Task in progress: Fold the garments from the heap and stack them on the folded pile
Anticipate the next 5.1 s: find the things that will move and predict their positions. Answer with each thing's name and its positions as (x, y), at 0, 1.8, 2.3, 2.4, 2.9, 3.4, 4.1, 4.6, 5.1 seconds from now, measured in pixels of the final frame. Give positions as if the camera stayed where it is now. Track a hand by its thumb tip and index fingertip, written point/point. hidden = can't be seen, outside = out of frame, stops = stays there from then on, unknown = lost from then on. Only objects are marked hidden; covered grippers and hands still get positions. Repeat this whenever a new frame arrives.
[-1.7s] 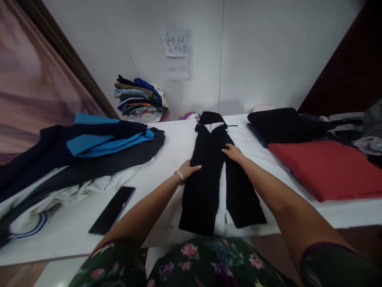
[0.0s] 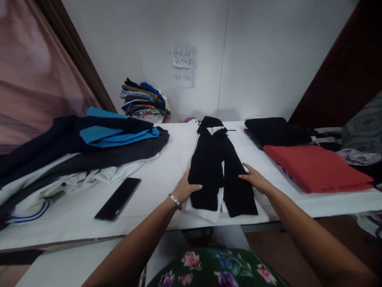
black and white hoodie: (218, 167) (183, 173) (199, 169) (208, 169) (221, 169) (229, 167) (230, 168) (219, 172) (218, 170)
left hand: (201, 186)/(195, 168) (128, 166)/(132, 164) (137, 159)/(144, 159) (151, 155)/(157, 155) (165, 157)/(168, 150) (164, 173)/(163, 162) (153, 176)/(159, 172) (173, 162)/(171, 154) (171, 163)/(170, 154)
right hand: (237, 174)/(241, 163) (250, 155)/(259, 153) (282, 133)/(287, 128) (294, 133)/(300, 129) (285, 148)/(290, 141) (211, 174)/(206, 167) (217, 177)/(208, 175) (211, 162)/(210, 166) (222, 155)/(222, 154)

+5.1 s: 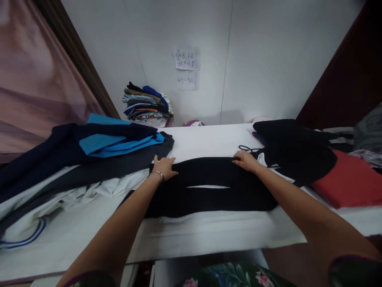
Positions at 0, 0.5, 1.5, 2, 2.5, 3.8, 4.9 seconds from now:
black and white hoodie: (230, 179) (228, 180) (234, 184) (236, 182) (243, 184) (237, 182) hidden
left hand: (178, 172)/(176, 162) (175, 166)/(172, 169) (178, 166)/(173, 161) (169, 179)/(167, 175) (165, 213)/(166, 197) (153, 213)/(144, 197) unknown
right hand: (233, 162)/(232, 161) (237, 162)/(238, 166) (239, 157)/(244, 159) (248, 174)/(244, 170) (272, 207)/(258, 197) (267, 211)/(256, 196) (250, 211)/(242, 196)

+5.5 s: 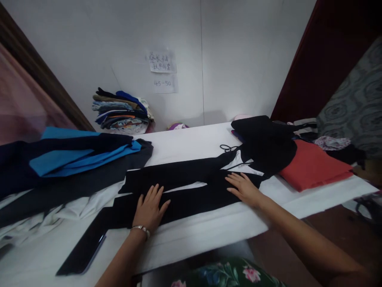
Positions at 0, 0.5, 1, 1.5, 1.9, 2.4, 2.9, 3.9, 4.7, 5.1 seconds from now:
black and white hoodie: (209, 182) (210, 182) (210, 183) (209, 184) (209, 183) (210, 184) (208, 183) (205, 180) (193, 180) (196, 183)
right hand: (229, 188)/(225, 178) (242, 176)/(240, 177) (236, 164)/(230, 159) (228, 159)/(226, 158) (230, 147)/(229, 145) (227, 139)/(227, 141) (249, 161)/(246, 162) (284, 139)/(284, 137) (230, 172)/(229, 169) (226, 196)/(220, 190)

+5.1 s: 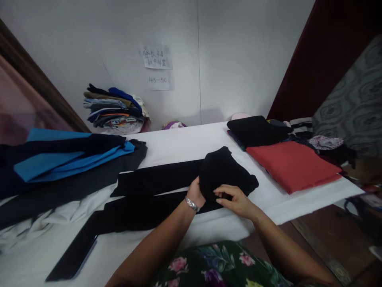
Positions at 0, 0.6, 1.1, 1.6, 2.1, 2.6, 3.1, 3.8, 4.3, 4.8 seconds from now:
left hand: (206, 174)/(211, 177) (183, 164)/(188, 162) (194, 177)/(192, 157) (184, 172)/(185, 170) (197, 182)/(192, 172) (200, 180)/(199, 181) (179, 178)/(179, 182) (177, 178)/(177, 165) (172, 170)/(174, 177) (171, 175)/(178, 183)
right hand: (217, 201)/(212, 195) (228, 189)/(223, 185) (216, 176)/(214, 161) (219, 159)/(214, 157) (212, 161)/(207, 159) (210, 152)/(205, 148) (226, 163)/(222, 158) (232, 176)/(231, 169) (201, 182)/(198, 173) (212, 183)/(210, 186)

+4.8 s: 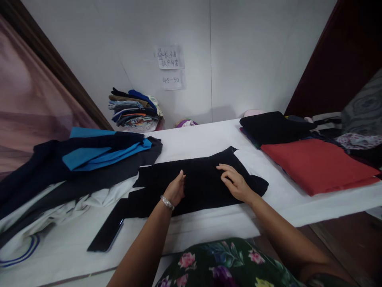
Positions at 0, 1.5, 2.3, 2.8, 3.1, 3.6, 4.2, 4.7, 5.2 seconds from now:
black and white hoodie: (197, 183) (195, 185) (194, 184) (197, 184) (195, 184) (194, 183) (207, 182) (220, 182) (229, 182)
left hand: (185, 169)/(191, 177) (188, 177)/(188, 166) (184, 175)/(184, 167) (195, 174)/(196, 167) (193, 174)/(193, 167) (193, 174)/(193, 166) (209, 175)/(210, 167) (219, 180)/(220, 170) (221, 183)/(220, 172)
right hand: (225, 178)/(222, 181) (209, 196)/(202, 186) (246, 184)/(242, 179) (223, 165)/(224, 156) (224, 167)/(224, 159) (243, 161)/(243, 162) (259, 163)/(257, 154) (261, 162)/(261, 151) (247, 168)/(246, 162)

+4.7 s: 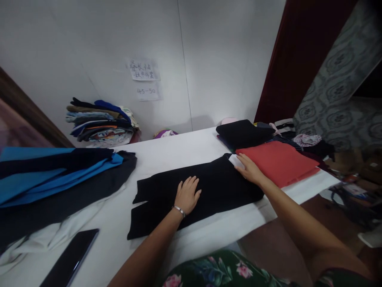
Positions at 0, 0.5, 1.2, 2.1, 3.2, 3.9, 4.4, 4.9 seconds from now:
black and white hoodie: (200, 191) (209, 190) (208, 193) (201, 191) (197, 200) (198, 195) (191, 196) (191, 192)
left hand: (198, 190)/(199, 180) (200, 193)/(199, 181) (143, 200)/(138, 195) (140, 197)/(137, 193) (145, 245)/(144, 227) (122, 253)/(140, 232) (151, 229)/(156, 215) (166, 218)/(171, 206)
right hand: (235, 166)/(235, 156) (225, 174)/(224, 167) (207, 194)/(204, 182) (193, 199)/(188, 184) (195, 224)/(185, 216) (210, 224)/(201, 222) (235, 212)/(229, 206) (262, 195)/(258, 191)

